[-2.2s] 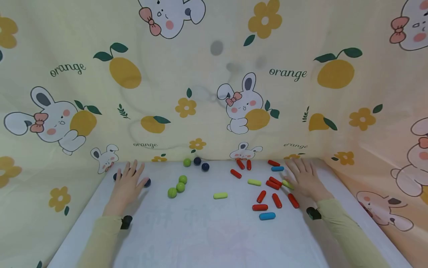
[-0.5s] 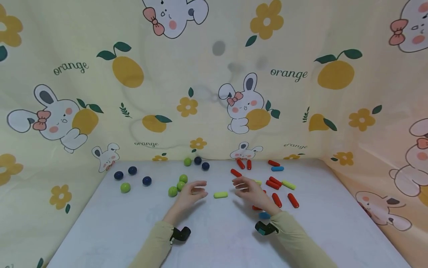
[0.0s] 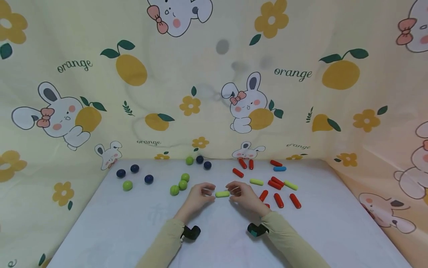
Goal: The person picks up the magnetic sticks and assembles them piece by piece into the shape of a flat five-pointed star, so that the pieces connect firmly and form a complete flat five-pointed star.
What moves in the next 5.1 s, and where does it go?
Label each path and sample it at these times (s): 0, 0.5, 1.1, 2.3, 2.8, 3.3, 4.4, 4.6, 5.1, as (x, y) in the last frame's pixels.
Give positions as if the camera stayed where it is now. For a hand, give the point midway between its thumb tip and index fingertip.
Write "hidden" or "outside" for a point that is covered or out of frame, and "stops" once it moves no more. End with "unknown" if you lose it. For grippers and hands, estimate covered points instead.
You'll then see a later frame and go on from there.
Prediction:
lime green magnetic stick: (223, 194) (223, 194) (222, 200) (219, 213) (219, 213) (219, 213) (219, 208) stops
green magnetic ball: (175, 191) (175, 191) (175, 191) (175, 191) (175, 190) (179, 194) (206, 206) stops
left hand: (219, 192) (222, 193) (221, 201) (185, 183) (181, 189) (185, 193) (213, 205) stops
right hand: (232, 192) (230, 193) (228, 200) (225, 211) (225, 212) (225, 211) (225, 207) stops

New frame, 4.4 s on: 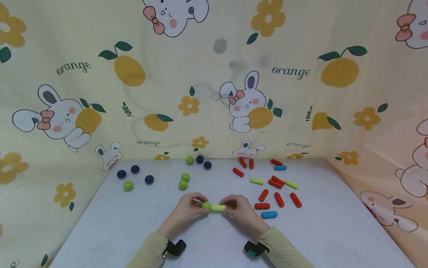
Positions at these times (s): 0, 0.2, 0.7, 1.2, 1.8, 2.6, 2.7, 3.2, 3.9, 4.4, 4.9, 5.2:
blue magnetic stick: (269, 214) (269, 214) (269, 214) (269, 214) (268, 216) (252, 200) (248, 198) (228, 197) (219, 199) (218, 200) stops
right hand: (225, 207) (226, 206) (227, 207) (247, 201) (268, 213) (254, 200) (250, 197) (230, 196) (222, 199) (221, 199) (229, 205) (229, 209)

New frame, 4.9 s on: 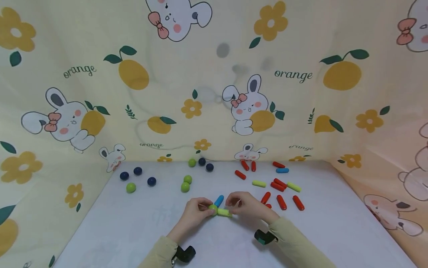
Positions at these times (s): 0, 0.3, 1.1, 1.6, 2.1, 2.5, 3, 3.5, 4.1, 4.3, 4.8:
lime green magnetic stick: (224, 212) (225, 212) (227, 208) (230, 206) (230, 205) (229, 205) (229, 204) (230, 203) (230, 203) (229, 203) (226, 205)
green magnetic ball: (213, 210) (213, 210) (219, 216) (226, 218) (229, 217) stops
blue magnetic stick: (219, 201) (218, 201) (214, 205) (219, 209) (219, 210) (219, 212) (220, 214) (221, 212) (221, 213) (221, 214) (220, 217)
green magnetic ball: (185, 187) (185, 187) (185, 187) (185, 187) (185, 187) (185, 187) (185, 187) (186, 186) (186, 186) (187, 187) (206, 194)
left hand: (219, 207) (218, 207) (219, 210) (222, 209) (222, 210) (213, 201) (186, 179) (188, 183) (192, 186) (192, 186) (210, 192)
right hand: (232, 207) (232, 212) (236, 202) (234, 214) (232, 215) (233, 214) stops

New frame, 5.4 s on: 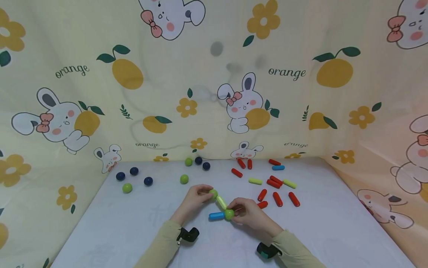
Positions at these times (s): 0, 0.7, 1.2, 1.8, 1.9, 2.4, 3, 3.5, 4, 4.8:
blue magnetic stick: (217, 217) (216, 215) (216, 213) (216, 213) (217, 213) (217, 213) (216, 213) (217, 212) (216, 210) (213, 208)
green magnetic ball: (213, 194) (215, 194) (218, 194) (218, 193) (219, 193) (219, 193) (219, 193) (221, 193) (224, 192) (227, 194)
green magnetic ball: (184, 179) (184, 179) (184, 179) (184, 179) (184, 179) (185, 180) (188, 184) (191, 189) (200, 197) (204, 199)
left hand: (217, 191) (215, 187) (203, 179) (184, 166) (184, 166) (187, 168) (195, 180) (198, 186) (207, 196) (209, 197)

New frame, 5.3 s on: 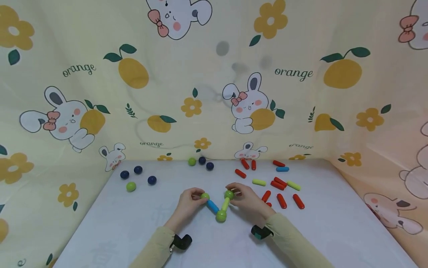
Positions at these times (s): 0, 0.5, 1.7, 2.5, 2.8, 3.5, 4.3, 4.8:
lime green magnetic stick: (225, 205) (221, 212) (224, 216) (226, 221) (226, 223) stops
green magnetic ball: (221, 216) (211, 220) (212, 223) (212, 224) stops
green magnetic ball: (229, 195) (231, 205) (234, 210) (237, 217) (238, 220) stops
green magnetic ball: (205, 197) (206, 196) (205, 199) (211, 199) (213, 200) stops
red magnetic stick: (269, 205) (269, 205) (264, 207) (250, 194) (236, 191) (225, 193) stops
left hand: (210, 195) (211, 195) (212, 199) (216, 200) (217, 201) (218, 201) (219, 200) (221, 198)
right hand: (232, 194) (234, 203) (262, 204) (252, 195) (238, 190) (227, 193) (224, 190) (235, 198)

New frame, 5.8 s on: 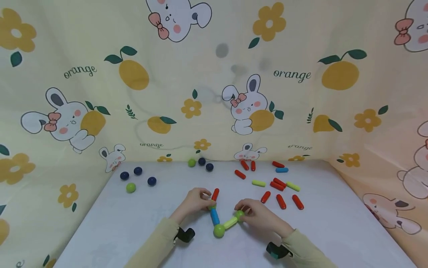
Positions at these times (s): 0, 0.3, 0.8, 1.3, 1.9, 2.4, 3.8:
lime green magnetic stick: (230, 223) (236, 217) (241, 206) (245, 204) (248, 200) stops
green magnetic ball: (219, 231) (232, 229) (242, 218) (249, 216) hidden hidden hidden
blue magnetic stick: (215, 217) (221, 220) (230, 215) (236, 215) stops
green magnetic ball: (239, 216) (240, 206) (238, 195) (240, 194) (245, 194) stops
green magnetic ball: (211, 205) (212, 212) (217, 212) (223, 213) (227, 213) stops
red magnetic stick: (215, 195) (210, 199) (210, 201) (215, 204) (220, 204) stops
left hand: (218, 198) (216, 197) (214, 198) (216, 200) (219, 199) (221, 197) (219, 168)
right hand: (240, 213) (243, 205) (242, 194) (240, 188) (228, 210) stops

